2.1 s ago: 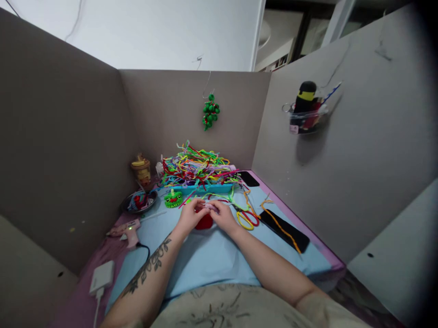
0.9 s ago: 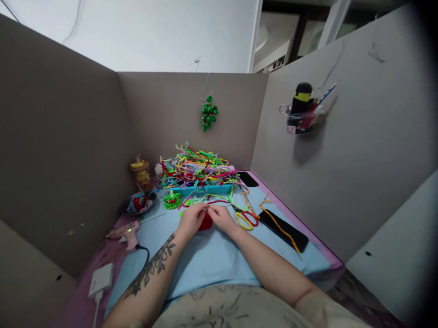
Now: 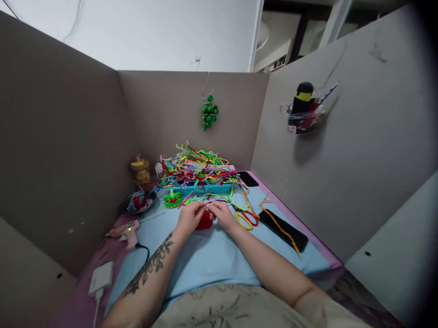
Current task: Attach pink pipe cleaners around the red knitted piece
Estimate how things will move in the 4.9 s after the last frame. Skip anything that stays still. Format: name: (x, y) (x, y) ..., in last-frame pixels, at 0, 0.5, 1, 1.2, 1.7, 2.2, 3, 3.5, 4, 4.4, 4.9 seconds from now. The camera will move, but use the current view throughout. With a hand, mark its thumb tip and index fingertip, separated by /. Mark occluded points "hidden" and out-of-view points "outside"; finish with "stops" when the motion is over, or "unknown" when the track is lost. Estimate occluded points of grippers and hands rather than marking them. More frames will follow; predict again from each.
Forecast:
right hand: (209, 205)/(210, 213) (208, 207)/(208, 209) (209, 208)/(207, 208) (208, 207)/(207, 207) (210, 207)/(206, 206) (208, 209)/(205, 205) (210, 206)/(208, 209) stops

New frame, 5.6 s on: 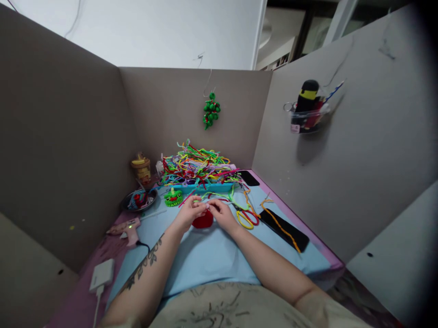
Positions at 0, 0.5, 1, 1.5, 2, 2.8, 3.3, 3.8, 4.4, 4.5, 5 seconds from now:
left hand: (208, 205)/(201, 200) (208, 205)/(201, 202) (208, 204)/(202, 202) (208, 205)/(202, 203) (208, 205)/(202, 203) (209, 206)/(205, 204) (206, 207)/(205, 205) (204, 205)/(207, 204) (191, 209)/(192, 205) (190, 212)/(191, 211) (198, 208)/(197, 203)

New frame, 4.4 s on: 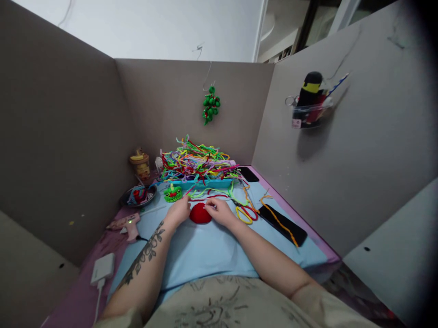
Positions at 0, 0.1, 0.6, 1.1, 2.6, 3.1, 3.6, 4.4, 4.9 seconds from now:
red knitted piece: (201, 213) (201, 213) (203, 208) (206, 202) (204, 202) (205, 201) (206, 199) (203, 192) (199, 192)
pink pipe cleaner: (207, 203) (207, 205) (209, 203) (207, 200) hidden hidden (212, 214) hidden hidden
left hand: (190, 205)/(192, 201) (190, 207)/(191, 206) (197, 203)/(196, 198) (206, 207)/(207, 196) (203, 209)/(208, 195) (203, 209)/(209, 195) (201, 207)/(207, 200) (203, 204)/(208, 201) (203, 205)/(209, 203)

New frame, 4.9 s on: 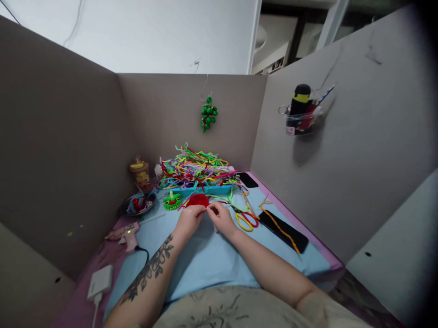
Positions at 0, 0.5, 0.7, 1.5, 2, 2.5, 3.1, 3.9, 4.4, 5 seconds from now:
red knitted piece: (198, 200) (204, 206) (200, 211) (200, 205) (199, 204) (200, 208) (203, 210) stops
pink pipe cleaner: hidden hidden (207, 208) (201, 199) (199, 198) (202, 199) stops
left hand: (203, 213)/(209, 211) (204, 212)/(207, 209) (203, 208)/(199, 201) (194, 202)/(193, 196) (194, 200)/(195, 197) (204, 206)/(203, 202) (206, 210)/(205, 204) (203, 213)/(203, 204) (206, 214)/(205, 203) (202, 211)/(203, 204)
right hand: (209, 209)/(208, 211) (209, 209)/(207, 210) (206, 213)/(205, 206) (212, 205)/(211, 203) (209, 206)/(209, 206) (209, 210)/(205, 204) (210, 205)/(209, 206) (210, 206)/(211, 205) (211, 205)/(213, 203) (211, 205)/(208, 204)

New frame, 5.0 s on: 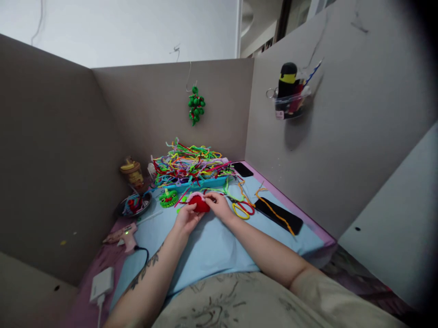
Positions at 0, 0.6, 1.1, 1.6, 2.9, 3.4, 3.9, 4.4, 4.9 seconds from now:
pink pipe cleaner: (198, 194) (199, 194) (200, 195) (201, 195) (197, 203) (197, 204) (196, 202) (195, 209) (193, 211)
right hand: (206, 199)/(203, 198) (206, 197)/(206, 198) (208, 198)/(213, 191) (207, 199)/(213, 191) (206, 198)/(205, 192) (204, 201)/(202, 197) stops

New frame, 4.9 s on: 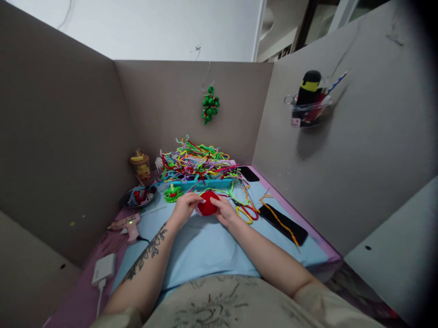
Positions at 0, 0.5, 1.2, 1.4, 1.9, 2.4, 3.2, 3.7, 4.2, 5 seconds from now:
red knitted piece: (209, 202) (208, 203) (208, 205) (211, 200) (214, 194) (212, 197) (214, 195) (209, 201) stops
pink pipe cleaner: (198, 209) (198, 209) (198, 211) (200, 200) (207, 204) (207, 207) (199, 199) (200, 199) (204, 202) (203, 202)
left hand: (201, 200)/(204, 201) (196, 203)/(207, 201) (204, 202)/(207, 199) (198, 197)/(200, 189) (208, 201)/(209, 201) (208, 203)/(208, 206) (198, 193)/(201, 194) (202, 196)/(202, 192) (203, 200)/(208, 200) (204, 200)/(206, 199)
right hand: (210, 198)/(208, 195) (212, 197)/(209, 195) (212, 198)/(209, 195) (216, 194)/(213, 191) (221, 191)/(219, 185) (218, 193)/(215, 188) (221, 190)/(218, 184) (213, 195)/(211, 191) (210, 199)/(209, 194) (210, 199)/(210, 194)

